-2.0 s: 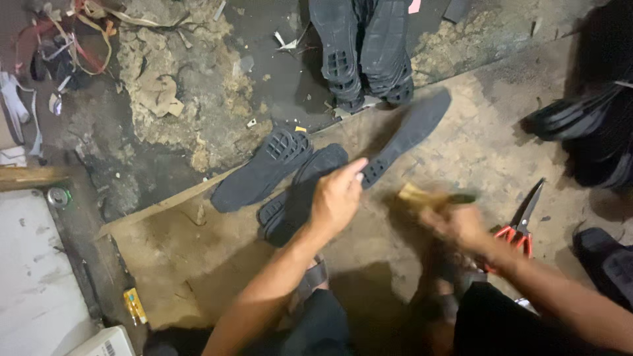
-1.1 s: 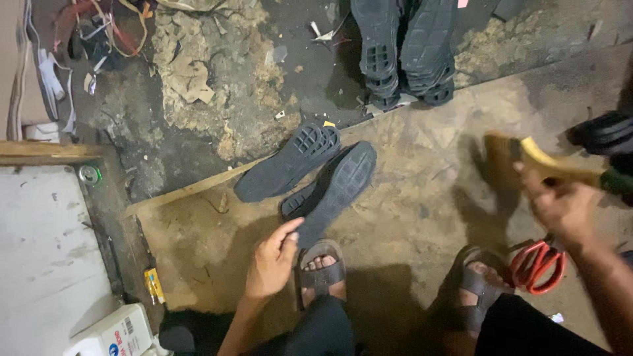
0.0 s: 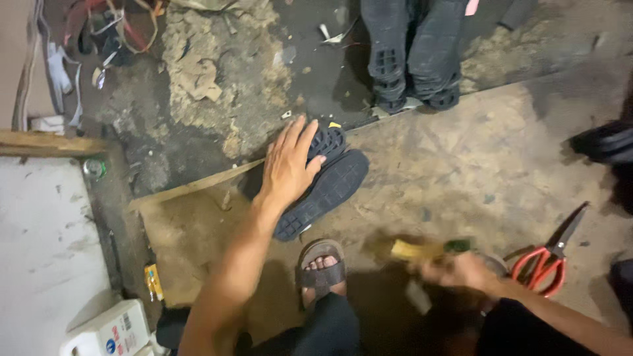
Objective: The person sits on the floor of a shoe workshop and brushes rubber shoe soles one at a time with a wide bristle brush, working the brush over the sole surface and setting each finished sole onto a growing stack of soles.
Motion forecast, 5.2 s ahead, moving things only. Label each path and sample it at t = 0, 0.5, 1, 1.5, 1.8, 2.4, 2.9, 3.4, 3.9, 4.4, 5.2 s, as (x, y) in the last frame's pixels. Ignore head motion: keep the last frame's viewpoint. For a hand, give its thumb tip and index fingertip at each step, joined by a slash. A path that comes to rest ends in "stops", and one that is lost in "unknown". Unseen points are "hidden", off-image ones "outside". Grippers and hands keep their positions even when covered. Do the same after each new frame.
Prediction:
wide bristle brush with yellow and green handle: (423, 250) (507, 196) (436, 223) (444, 208) (452, 215) (416, 255) (428, 281) (428, 279) (482, 232) (450, 213) (470, 254)
black rubber shoe sole: (302, 158) (355, 149) (429, 186) (439, 177) (439, 174) (437, 181) (455, 170) (502, 185) (461, 180) (462, 177) (435, 173)
left hand: (320, 161)/(311, 123) (313, 176)/(305, 154) (388, 251)/(397, 232) (387, 231)/(383, 210) (370, 220)/(377, 209) (375, 223)/(385, 214) (429, 220)/(441, 193) (400, 225)/(410, 209) (393, 263)/(415, 245) (396, 229)/(399, 205) (386, 205)/(389, 189)
right hand: (432, 246)/(422, 245) (488, 213)/(484, 201) (441, 241)/(436, 229) (443, 224)/(442, 215) (448, 239)/(449, 236) (425, 272)/(423, 260) (425, 300)/(421, 283) (425, 297)/(419, 281) (461, 246)/(466, 252) (475, 220)/(458, 197) (455, 274)/(448, 262)

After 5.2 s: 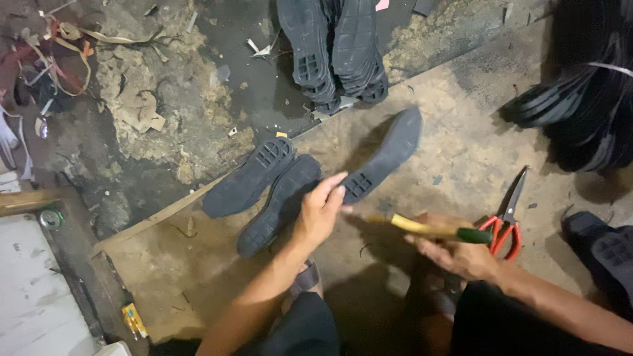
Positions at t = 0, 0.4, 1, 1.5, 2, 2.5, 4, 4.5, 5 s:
wide bristle brush with yellow and green handle: (425, 228) (430, 138) (392, 239) (435, 141) (491, 95) (385, 210) (405, 225) (432, 143) (401, 260)
black rubber shoe sole: (384, 158) (372, 189) (275, 207) stops
black rubber shoe sole: (248, 178) (248, 178) (248, 178) (252, 172) (316, 137) (386, 163) (392, 193) (395, 185) (402, 179)
left hand: (345, 197)/(347, 180) (346, 224)/(350, 209) (241, 244)/(231, 230) (282, 162)/(274, 128) (264, 180)/(248, 159) (360, 226)/(359, 207) (362, 215)/(359, 200) (365, 231)/(374, 212) (366, 214)/(377, 210)
right hand: (414, 249)/(408, 239) (422, 157)/(436, 161) (398, 242)/(392, 236) (445, 164)/(438, 149) (487, 108)/(486, 97) (400, 204)/(404, 194) (403, 244)/(400, 239) (433, 155)/(440, 147) (419, 257)/(407, 241)

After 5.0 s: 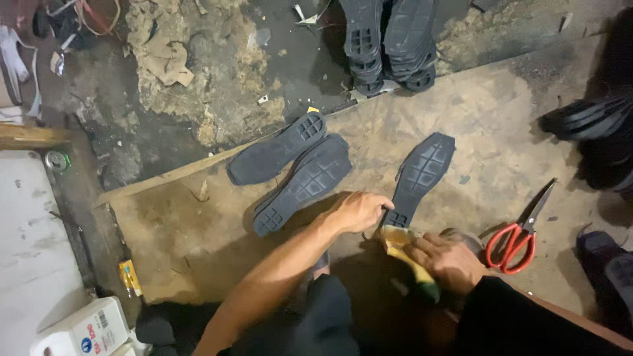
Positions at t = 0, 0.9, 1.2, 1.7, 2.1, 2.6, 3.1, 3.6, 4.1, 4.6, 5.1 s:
wide bristle brush with yellow and green handle: (408, 259) (410, 275) (409, 272) (421, 204) (467, 145) (395, 270) (408, 213) (519, 140) (466, 122) (490, 157) (568, 126)
black rubber shoe sole: (417, 181) (550, 177) (493, 137) (421, 164) (416, 168) (427, 158) (406, 167) (314, 180) (302, 186) stops
black rubber shoe sole: (276, 149) (276, 149) (276, 149) (276, 149) (276, 149) (276, 149) (276, 149) (276, 149) (279, 145) (293, 138) (419, 163)
left hand: (379, 209)/(390, 207) (440, 196)/(451, 171) (403, 196)/(406, 171) (374, 238)/(386, 221) (372, 214)/(367, 188) (395, 207)/(408, 185) (362, 212)/(366, 197) (281, 216)/(285, 200) (295, 158)/(292, 135) (308, 121)/(308, 100) (384, 206)/(384, 187)
right hand: (426, 258)/(417, 241) (407, 292)/(402, 280) (407, 288)/(403, 275) (427, 218)/(424, 206) (466, 168)/(455, 151) (407, 276)/(406, 264) (421, 217)/(417, 204) (507, 150)/(500, 140) (464, 144)/(456, 134) (487, 185)/(482, 175) (512, 144)/(509, 142)

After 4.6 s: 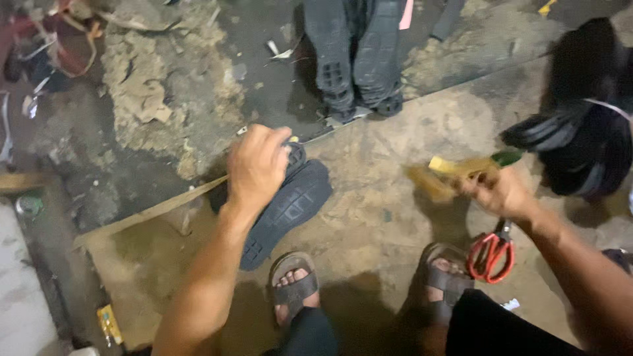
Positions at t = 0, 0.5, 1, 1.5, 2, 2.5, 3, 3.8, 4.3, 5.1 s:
wide bristle brush with yellow and green handle: (460, 170) (523, 139) (494, 103) (417, 218) (421, 217) (428, 219) (400, 269) (405, 267) (480, 101) (390, 279)
black rubber shoe sole: (272, 166) (395, 181) (395, 184) (399, 175) (401, 174) (401, 175) (403, 174) (403, 175) (403, 177) (408, 164)
left hand: (285, 150)/(284, 131) (366, 225)/(365, 206) (364, 232)/(368, 221) (355, 223)/(358, 218) (355, 221)/(358, 216) (354, 216)/(358, 216) (386, 222)/(389, 194) (346, 234)/(345, 215) (366, 247)/(371, 227) (371, 208)/(375, 189)
right hand: (460, 196)/(455, 187) (477, 158)/(475, 156) (460, 125)/(461, 126) (403, 241)/(405, 239) (400, 246)/(407, 250) (404, 244)/(412, 248) (398, 292)/(391, 279) (403, 281)/(397, 270) (464, 125)/(466, 122) (391, 291)/(391, 283)

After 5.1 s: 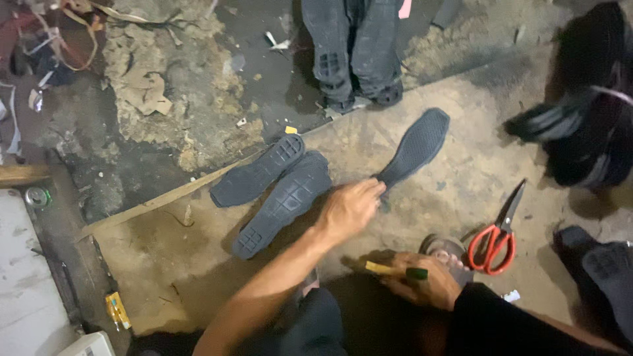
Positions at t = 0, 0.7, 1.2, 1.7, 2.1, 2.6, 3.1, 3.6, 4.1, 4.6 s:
wide bristle brush with yellow and green handle: (391, 270) (442, 133) (409, 210) (473, 133) (545, 77) (505, 149) (542, 140) (520, 101) (442, 199) (416, 224)
black rubber shoe sole: (409, 155) (374, 181) (280, 202) stops
black rubber shoe sole: (257, 171) (257, 171) (257, 171) (259, 169) (260, 150) (399, 194) (410, 174) (403, 178) (416, 166) (415, 165)
left hand: (372, 200)/(376, 181) (342, 217)/(344, 203) (237, 240)/(235, 226) (293, 150)/(293, 123) (273, 129)/(275, 111) (368, 223)/(368, 207) (371, 223)/(369, 204) (367, 245)/(366, 221) (360, 218)/(363, 209) (358, 215)/(365, 205)
right hand: (391, 282)/(391, 274) (429, 156)/(434, 155) (402, 230)/(395, 221) (459, 168)/(456, 165) (520, 104)/(525, 102) (480, 165)/(482, 164) (522, 144)/(523, 138) (490, 119)/(497, 125) (413, 229)/(420, 234) (416, 233)/(419, 236)

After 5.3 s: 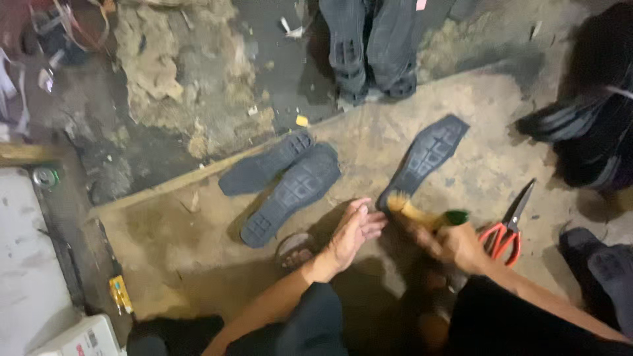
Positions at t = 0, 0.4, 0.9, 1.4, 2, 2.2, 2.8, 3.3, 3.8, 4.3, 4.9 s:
wide bristle brush with yellow and green handle: (425, 215) (442, 195) (398, 260) (391, 276) (413, 203) (490, 112) (395, 254) (467, 173) (487, 100) (378, 226) (471, 167)
black rubber shoe sole: (423, 163) (423, 163) (426, 161) (537, 180) (408, 169) (406, 171) (414, 160) (385, 157) (385, 170) (290, 192) (290, 192)
left hand: (361, 208)/(370, 199) (359, 209)/(369, 200) (387, 225)/(399, 194) (415, 206)/(430, 181) (365, 241)/(371, 219) (362, 237)/(369, 217) (380, 214)/(381, 183) (348, 199)/(350, 187) (343, 210)/(347, 192) (231, 229)/(226, 217) (299, 146)/(299, 124)
right hand: (423, 229)/(420, 223) (418, 211)/(421, 209) (395, 283)/(404, 279) (394, 300)/(398, 291) (414, 217)/(409, 205) (467, 128)/(468, 124) (392, 271)/(385, 256) (437, 184)/(434, 173) (464, 116)/(468, 109) (390, 231)/(382, 215) (503, 156)/(482, 156)

